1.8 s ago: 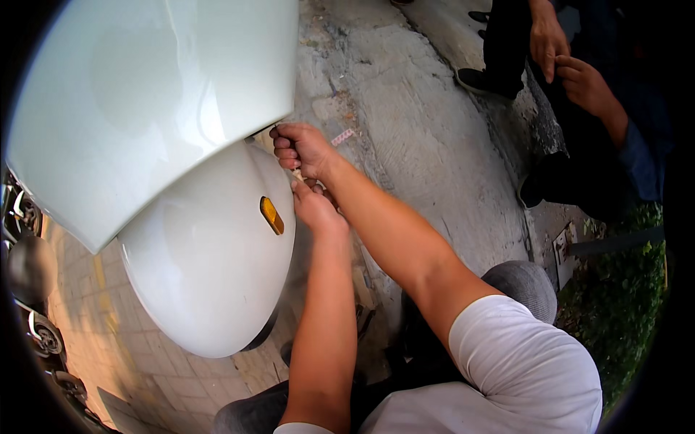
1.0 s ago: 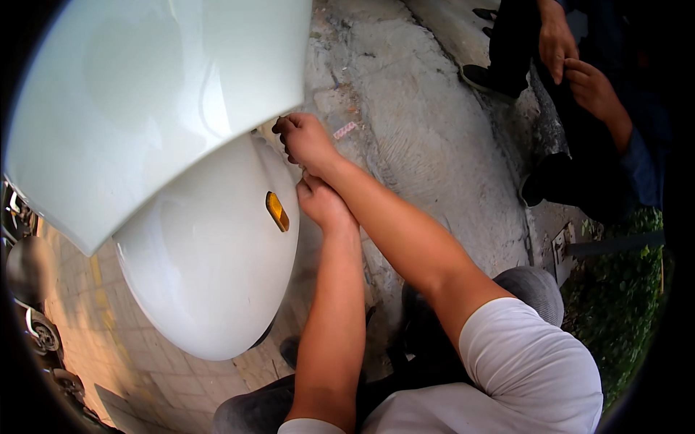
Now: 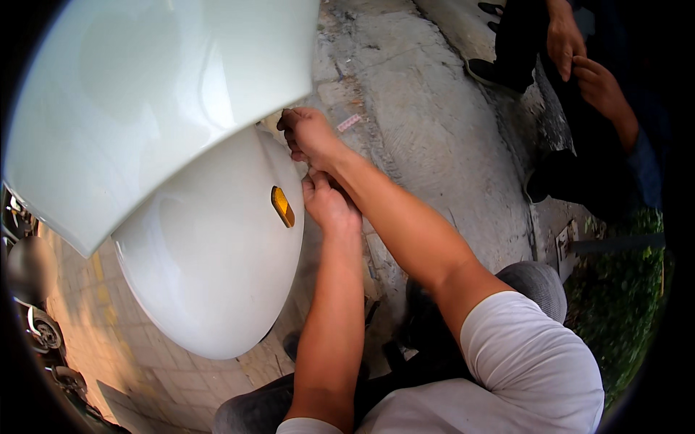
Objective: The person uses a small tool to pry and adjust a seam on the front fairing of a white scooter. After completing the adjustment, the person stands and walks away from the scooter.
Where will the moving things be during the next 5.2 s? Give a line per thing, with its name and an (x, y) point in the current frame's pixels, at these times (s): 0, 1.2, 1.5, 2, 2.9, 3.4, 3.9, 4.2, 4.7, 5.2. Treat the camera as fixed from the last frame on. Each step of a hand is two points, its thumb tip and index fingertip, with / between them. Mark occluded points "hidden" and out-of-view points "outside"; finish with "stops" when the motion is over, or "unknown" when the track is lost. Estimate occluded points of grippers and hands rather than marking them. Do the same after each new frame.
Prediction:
left hand: (314, 165)/(321, 165) (315, 168)/(320, 165) (307, 172)/(322, 161) (305, 171)/(316, 170) (308, 168)/(319, 164) (303, 169)/(315, 168) (305, 165)/(321, 160) (300, 169)/(312, 168) (308, 167)/(316, 167) (312, 171)/(323, 159)
right hand: (284, 114)/(280, 130) (287, 114)/(280, 125) (284, 110)/(278, 122) (286, 113)/(281, 127) (285, 112)/(280, 123) (289, 112)/(283, 120) (289, 111)/(282, 123) (283, 112)/(276, 123) (289, 111)/(283, 119) (297, 134)/(298, 134)

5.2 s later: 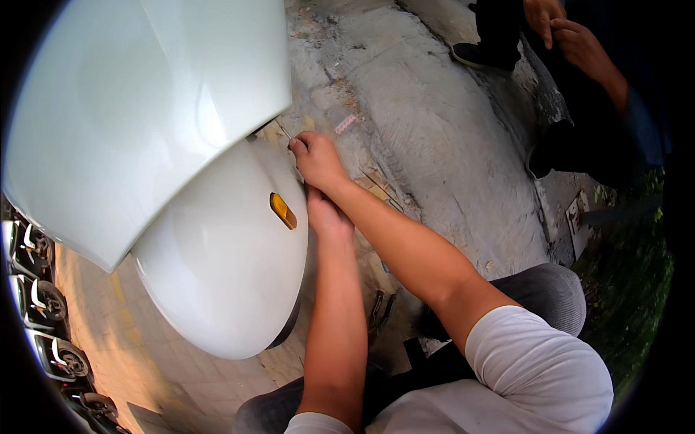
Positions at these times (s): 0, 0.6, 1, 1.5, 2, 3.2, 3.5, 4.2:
left hand: (312, 177)/(322, 164) (359, 259)/(363, 253) (378, 347)/(378, 319) (370, 336)/(367, 313) (341, 341)/(335, 316) (349, 347)/(340, 320) (349, 334)/(346, 308) (343, 340)/(336, 315)
right hand: (293, 144)/(294, 144) (292, 135)/(285, 134) (286, 140)/(288, 141) (287, 134)/(282, 145) (282, 135)/(282, 143) (280, 132)/(277, 144) (279, 134)/(278, 145) (284, 130)/(282, 139)

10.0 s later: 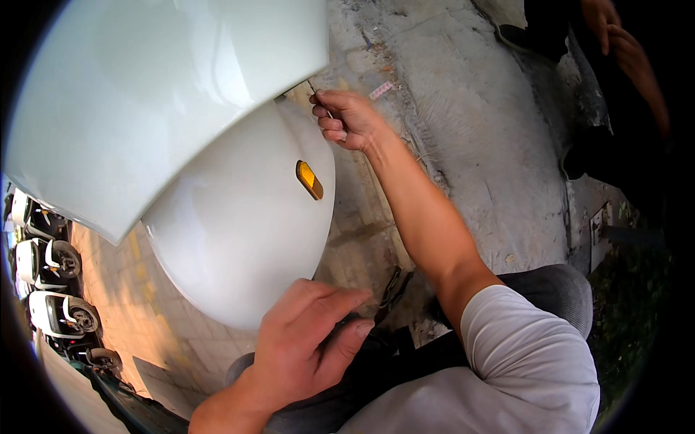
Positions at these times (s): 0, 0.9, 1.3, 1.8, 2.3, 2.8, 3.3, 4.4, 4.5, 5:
small screwdriver: (326, 110) (326, 107) (321, 97) (325, 107) (318, 97) (324, 109) (323, 108) (319, 95) (317, 93) (322, 107)
left hand: (366, 323)/(363, 295) (357, 323)/(353, 296) (368, 319)/(363, 293) (366, 320)/(363, 292) (360, 322)/(357, 295) (362, 313)/(357, 287) (359, 319)/(355, 291) (369, 309)/(365, 284) (369, 313)/(365, 287) (365, 302)/(364, 278)

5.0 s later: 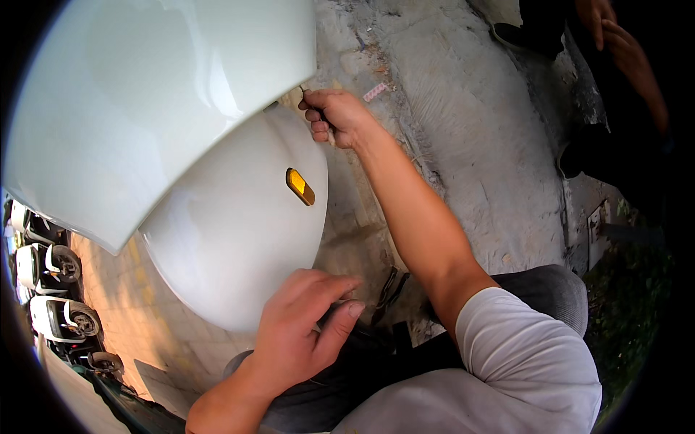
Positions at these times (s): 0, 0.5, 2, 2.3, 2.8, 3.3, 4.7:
left hand: (357, 305)/(355, 283) (353, 313)/(350, 291) (379, 166)/(358, 145) (307, 302)/(287, 245) (256, 289)/(251, 255) (250, 302)/(245, 264) (286, 307)/(277, 281)
right hand: (306, 92)/(306, 107) (308, 90)/(310, 105) (325, 120)/(327, 115) (314, 112)/(313, 99) (314, 105)/(306, 110) (311, 100)/(314, 106) (312, 99)/(318, 109)

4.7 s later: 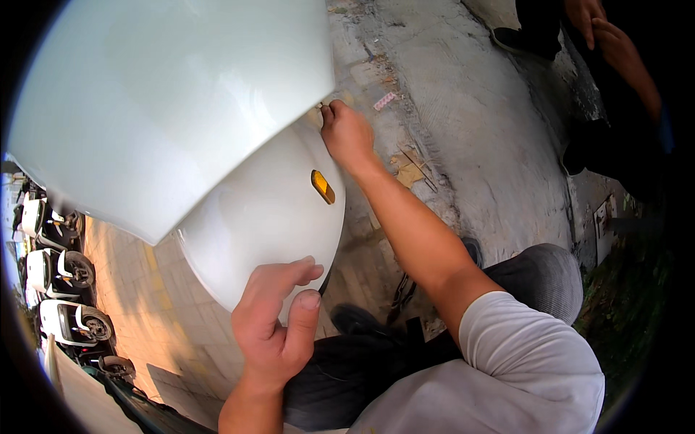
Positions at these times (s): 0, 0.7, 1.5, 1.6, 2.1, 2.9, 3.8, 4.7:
small screwdriver: (327, 111) (333, 111) (331, 122) (338, 120) (334, 112) (338, 111) (344, 126) (332, 114)
left hand: (312, 289)/(304, 266) (302, 295)/(302, 267) (301, 298)/(300, 271) (298, 296)/(297, 269) (303, 298)/(302, 270) (302, 308)/(301, 278) (303, 299)/(296, 275) (298, 302)/(298, 273)

